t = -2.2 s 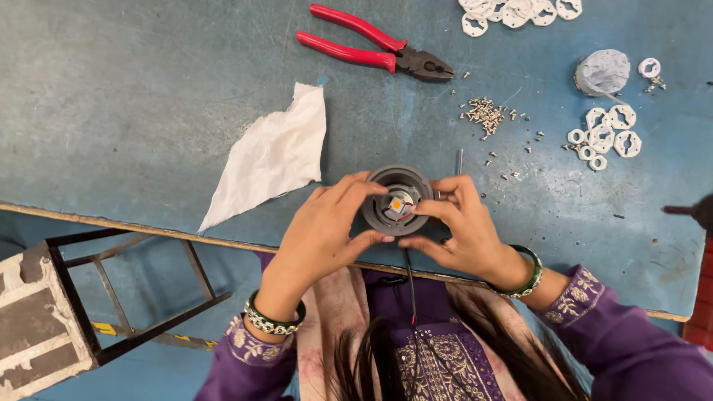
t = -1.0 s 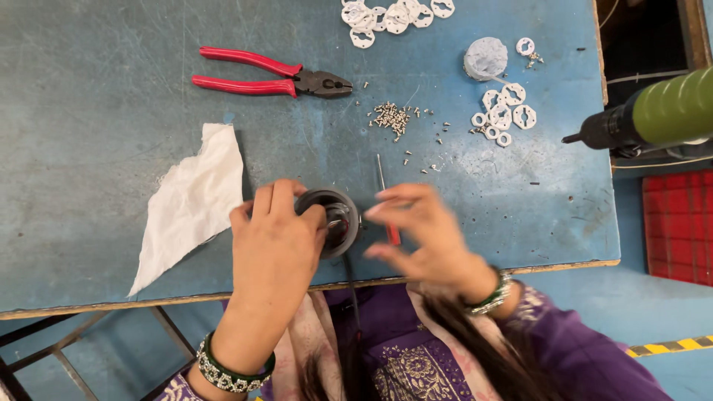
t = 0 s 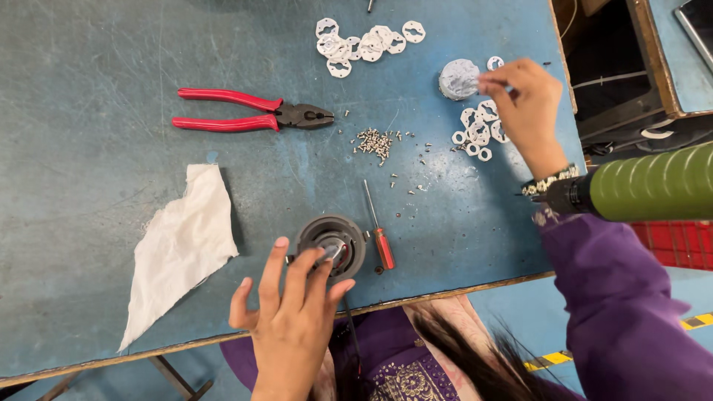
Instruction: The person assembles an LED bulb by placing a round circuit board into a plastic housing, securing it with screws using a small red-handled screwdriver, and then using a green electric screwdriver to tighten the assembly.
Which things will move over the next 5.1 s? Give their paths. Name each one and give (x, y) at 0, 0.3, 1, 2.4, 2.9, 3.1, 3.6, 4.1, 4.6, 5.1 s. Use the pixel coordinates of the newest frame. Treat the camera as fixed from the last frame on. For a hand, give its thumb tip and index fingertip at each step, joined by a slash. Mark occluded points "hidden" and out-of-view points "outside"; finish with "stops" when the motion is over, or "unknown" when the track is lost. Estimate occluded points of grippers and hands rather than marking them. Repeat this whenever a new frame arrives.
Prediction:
round gray lamp housing: (331, 247) (327, 247) (324, 252) (326, 253) (333, 245) (329, 249) (323, 252) (320, 257) stops
thin paste applicator stick: (475, 84) (463, 77) (474, 81) (473, 94) (388, 170) (334, 235) (310, 258) (291, 254) (302, 254) (297, 258)
left hand: (348, 275)/(321, 262) (343, 275)/(322, 263) (342, 284)/(321, 265) (344, 283)/(324, 266) (351, 277)/(331, 269) (346, 279)/(327, 269) (342, 283)/(326, 275) (341, 289)/(324, 284) stops
right hand: (481, 79)/(481, 75) (473, 68)/(473, 64) (489, 72)/(488, 69) (495, 81)/(490, 78) (420, 155)/(414, 147) (376, 218)/(361, 211) (357, 236)/(335, 237) (339, 235)/(322, 231) (356, 232)/(335, 234) (364, 241)/(338, 241)

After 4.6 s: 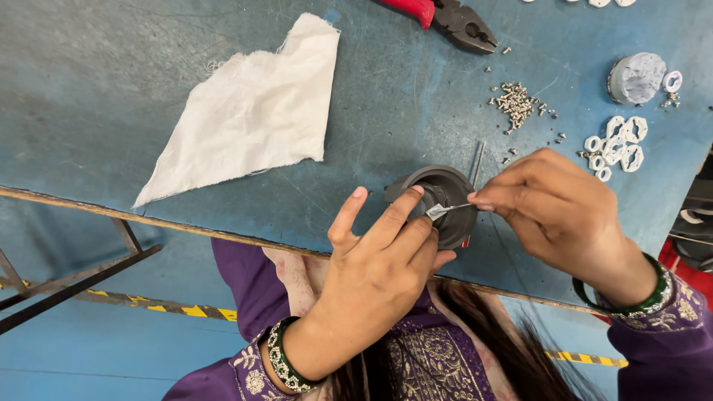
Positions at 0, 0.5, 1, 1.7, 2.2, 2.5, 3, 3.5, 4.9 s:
round gray lamp housing: (436, 207) (435, 209) (433, 208) (443, 217) (458, 225) (446, 220) (444, 227) (445, 231) (451, 232)
small LED chip board: (435, 212) (434, 213) (432, 213) (444, 220) (456, 228) (437, 223) (435, 229) hidden hidden
thin paste applicator stick: (455, 207) (455, 210) (460, 221) (697, 131) (658, 133) stops
left hand: (446, 254)/(425, 243) (444, 255)/(425, 243) (441, 253)/(425, 239) (453, 258)/(432, 222) (447, 275)/(457, 234) (436, 270)/(430, 228) (431, 277)/(424, 239) (416, 276)/(426, 231) (442, 295)/(443, 235)
right hand: (491, 203)/(478, 196) (504, 220)/(480, 207) (494, 228)/(489, 222) outside (655, 135)/(690, 123) (508, 228)/(547, 199) (450, 265)/(468, 235) (447, 268)/(464, 241) (525, 256)/(554, 232)

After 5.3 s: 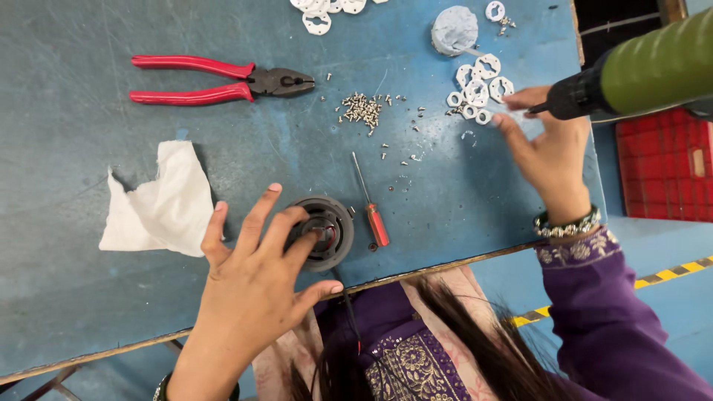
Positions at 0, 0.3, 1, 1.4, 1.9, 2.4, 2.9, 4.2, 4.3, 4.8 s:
round gray lamp housing: (319, 233) (314, 228) (314, 228) (314, 228) (312, 237) (310, 245) (313, 250) (319, 253) stops
white plastic holder disc: (476, 92) (476, 92) (414, 149) (335, 209) (307, 255) (289, 271) hidden (301, 267) stops
left hand: (339, 283)/(312, 238) (317, 282)/(295, 233) (309, 282)/(287, 256) (316, 275)/(276, 238) (322, 271)/(298, 239) (303, 274)/(284, 258) (292, 251)/(286, 244) (306, 319)/(296, 274) (311, 318)/(295, 271) (310, 317)/(305, 271)
right hand: (491, 120)/(506, 99) (472, 101)/(491, 71) (447, 141)/(431, 128) (373, 186)/(339, 168) (356, 215)/(332, 186) (333, 282)/(307, 221) (331, 289)/(303, 235) (338, 287)/(313, 237) stops

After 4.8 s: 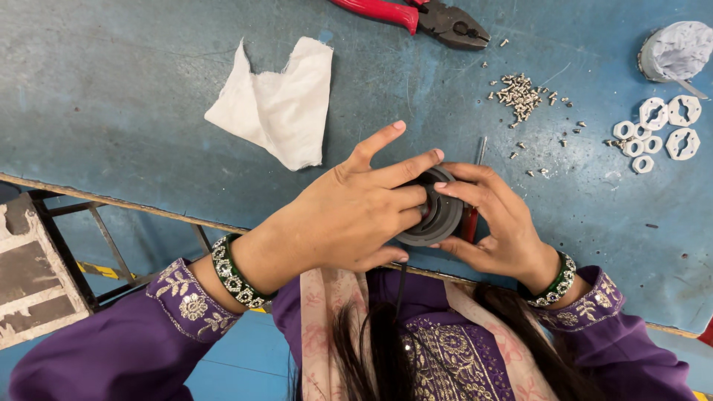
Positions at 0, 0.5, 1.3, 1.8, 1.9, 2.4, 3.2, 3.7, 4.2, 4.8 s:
round gray lamp housing: (427, 207) (426, 206) (424, 210) (420, 216) (419, 215) (419, 216) (412, 226) stops
white plastic holder disc: (424, 208) (422, 208) (417, 215) (416, 217) (417, 215) (414, 215) (408, 225) (408, 226) (407, 220) (407, 228)
left hand: (398, 257)/(414, 211) (397, 248)/(404, 210) (399, 268)/(404, 214) (397, 252)/(408, 221) (397, 248)/(404, 222) (389, 256)/(402, 216) (399, 253)/(393, 233) (388, 252)/(387, 231) (394, 248)/(395, 229) (383, 229)/(390, 218)
right hand: (431, 243)/(441, 185) (432, 243)/(441, 189) (432, 247)/(438, 194) (430, 250)/(433, 197) (430, 250)/(434, 198) (429, 251)/(434, 199) (427, 254)/(430, 215) stops

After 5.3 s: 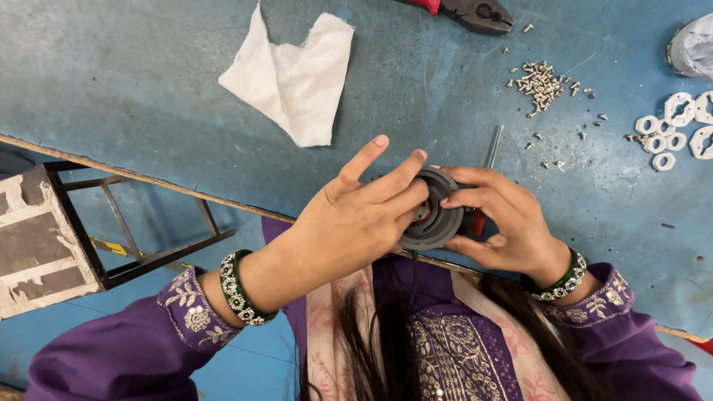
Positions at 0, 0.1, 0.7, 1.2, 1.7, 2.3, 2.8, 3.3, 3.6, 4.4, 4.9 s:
left hand: (403, 213)/(403, 202) (399, 216)/(407, 207) (399, 221)/(404, 220) (397, 222)/(407, 213) (395, 225)/(397, 214) (392, 226)/(400, 217) (390, 226)/(405, 212) (393, 218)/(392, 214) (400, 224)/(402, 214) (395, 230)/(406, 219) (386, 234)/(392, 227)
right hand: (438, 239)/(448, 200) (438, 239)/(448, 199) (436, 242)/(446, 203) (439, 244)/(445, 204) (438, 238)/(447, 201) (440, 239)/(448, 202) (441, 241)/(448, 202) (444, 246)/(436, 213) (447, 238)/(433, 213) (445, 236)/(437, 217) (445, 240)/(438, 221)

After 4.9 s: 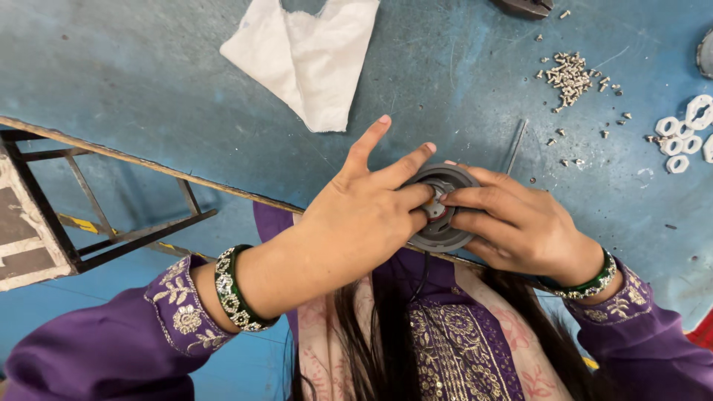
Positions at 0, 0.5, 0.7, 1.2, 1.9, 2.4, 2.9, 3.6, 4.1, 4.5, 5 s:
left hand: (403, 224)/(408, 217) (415, 263)/(418, 210) (417, 262)/(416, 207) (422, 266)/(411, 213) (414, 258)/(421, 210) (417, 257)/(433, 205) (397, 250)/(415, 212) (419, 257)/(415, 201) (411, 244)/(422, 199) (405, 256)/(409, 213) (405, 257)/(414, 209)
right hand: (461, 232)/(458, 214) (464, 232)/(456, 211) (467, 234)/(458, 213) (457, 241)/(454, 218) (453, 231)/(468, 202) (450, 230)/(465, 204) stops

